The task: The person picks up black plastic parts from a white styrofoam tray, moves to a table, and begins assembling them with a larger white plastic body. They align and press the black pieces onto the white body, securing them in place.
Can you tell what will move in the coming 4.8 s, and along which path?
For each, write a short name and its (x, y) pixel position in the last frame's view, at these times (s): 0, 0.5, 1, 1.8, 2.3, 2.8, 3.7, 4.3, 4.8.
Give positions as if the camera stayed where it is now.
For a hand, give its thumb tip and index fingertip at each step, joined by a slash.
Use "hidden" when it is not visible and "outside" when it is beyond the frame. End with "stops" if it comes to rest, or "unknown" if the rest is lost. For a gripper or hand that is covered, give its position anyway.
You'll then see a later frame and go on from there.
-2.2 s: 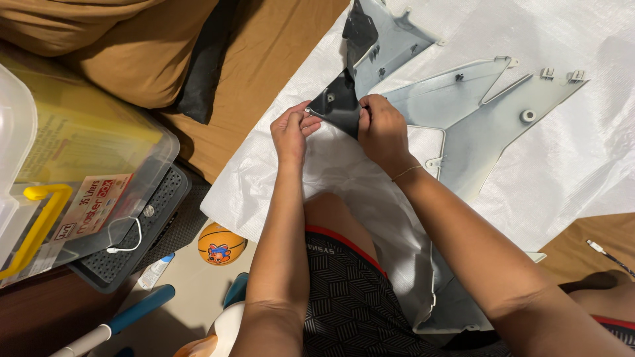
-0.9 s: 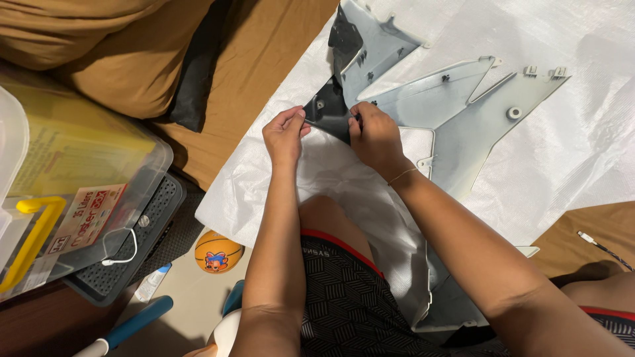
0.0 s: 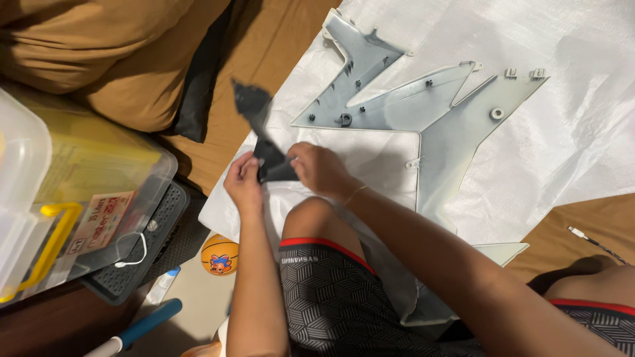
black angular plastic trim piece: (264, 142) (257, 159) stops
dusty dark grey plastic trim piece: hidden outside outside outside hidden hidden (377, 195) (361, 179) (355, 173)
left hand: (255, 160)/(251, 154) (399, 165)/(388, 134) outside outside (556, 245)/(547, 216) (520, 232)/(510, 206) (325, 138)/(341, 134) (315, 141)/(324, 136) (322, 140)/(321, 134)
right hand: (296, 162)/(293, 156) (503, 140)/(507, 121) outside outside unknown

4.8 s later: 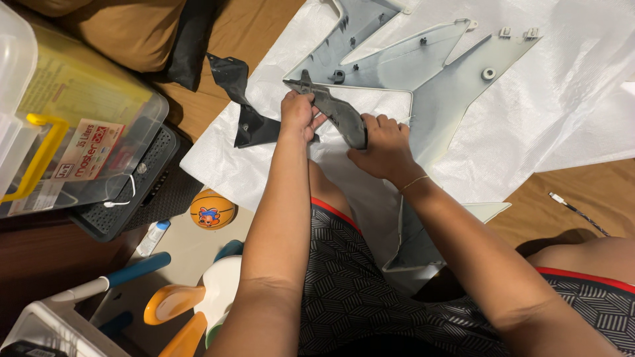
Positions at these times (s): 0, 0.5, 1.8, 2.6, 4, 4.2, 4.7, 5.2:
dusty dark grey plastic trim piece: (337, 112) (340, 106) (344, 108) (342, 114) (343, 99) (328, 93) (335, 98) (334, 96)
left hand: (311, 95)/(312, 90) (298, 92)/(293, 79) (306, 74)/(285, 81) (295, 75)/(289, 82) (367, 109)/(358, 101) (357, 105)/(347, 97) (364, 112)/(353, 102) (364, 112)/(353, 103)
right hand: (352, 155)/(364, 116) (361, 146)/(364, 110) (360, 143)/(362, 121) (401, 149)/(412, 143) (402, 126)/(400, 97) (407, 128)/(407, 108) (390, 114)/(400, 116) (392, 116)/(408, 117)

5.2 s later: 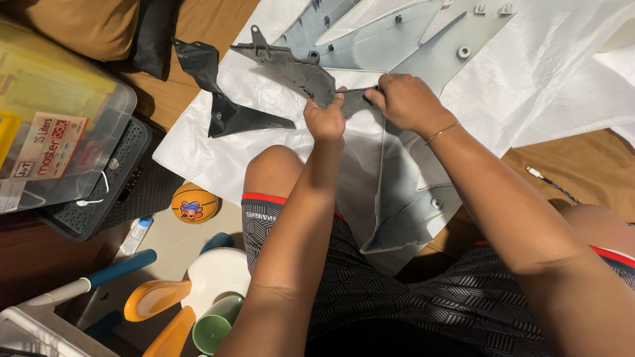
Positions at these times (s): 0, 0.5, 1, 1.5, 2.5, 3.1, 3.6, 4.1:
dusty dark grey plastic trim piece: (309, 79) (307, 85) (311, 93) (314, 92) (303, 85) (322, 92) stops
left hand: (341, 94)/(329, 85) (340, 97)/(326, 89) (342, 104)/(331, 97) (347, 102)/(336, 94) (333, 104)/(317, 99) (351, 107)/(337, 106) (353, 107)/(345, 103) (356, 108)/(348, 103)
right hand: (368, 97)/(384, 97) (367, 95)/(376, 89) (372, 99)/(376, 91) (371, 93)/(382, 92) (380, 113)/(379, 101) (385, 116)/(384, 104) stops

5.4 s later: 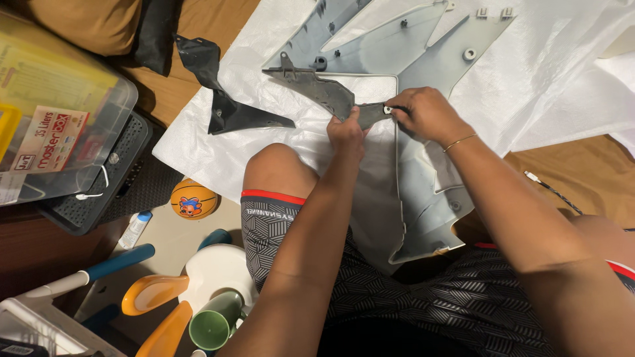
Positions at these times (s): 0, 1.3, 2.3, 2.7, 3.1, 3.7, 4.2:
dusty dark grey plastic trim piece: (330, 94) (341, 87) (344, 94) (344, 96) stops
large white plastic fairing panel: (421, 76) (427, 77) (433, 78) (433, 78) (435, 74) (435, 67) (437, 68)
left hand: (356, 107)/(353, 104) (369, 107)/(363, 104) (387, 117)/(376, 111) (395, 111)/(382, 107) (397, 111)/(379, 107) (399, 111)/(374, 109) (392, 111)/(376, 110)
right hand: (394, 113)/(388, 106) (404, 112)/(403, 100) (410, 113)/(404, 104) (406, 114)/(401, 106) (417, 105)/(413, 100) (418, 89)/(417, 88) (420, 96)/(414, 98)

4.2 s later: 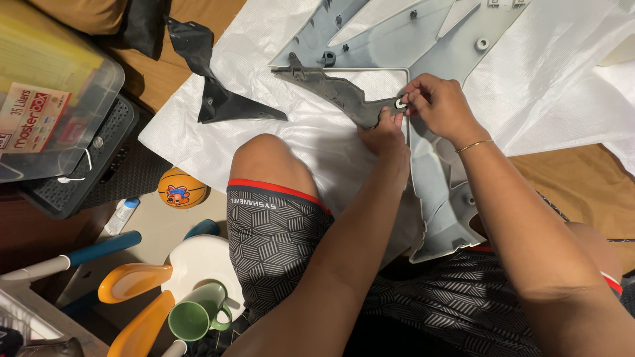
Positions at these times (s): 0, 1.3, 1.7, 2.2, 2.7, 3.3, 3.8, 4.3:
right hand: (413, 93)/(408, 95) (402, 105)/(404, 103) (405, 108)/(407, 104) (404, 102)/(401, 96) (401, 105)/(396, 96) (402, 108)/(401, 103) (403, 107)/(402, 102) (404, 103)/(404, 99)

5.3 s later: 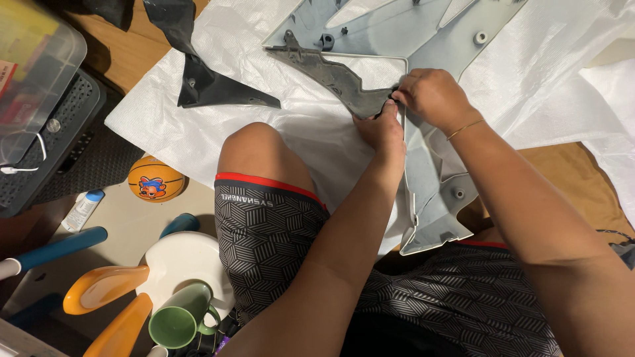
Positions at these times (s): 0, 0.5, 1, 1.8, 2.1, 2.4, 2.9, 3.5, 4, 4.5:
left hand: (390, 101)/(365, 97) (390, 102)/(365, 97) (390, 101)/(363, 98) (389, 100)/(364, 94) (389, 101)/(364, 100) (388, 102)/(364, 100) (382, 101)/(365, 96) (385, 107)/(382, 110) (378, 106)/(381, 111) (378, 104)/(378, 107)
right hand: (395, 95)/(404, 92) (403, 97)/(404, 90) (400, 96)/(405, 86) (397, 90)/(405, 86) (399, 97)/(400, 87) (397, 99)/(399, 89) (395, 98)/(402, 93) (415, 92)/(412, 85) (401, 97)/(406, 92) (399, 99)/(405, 90)

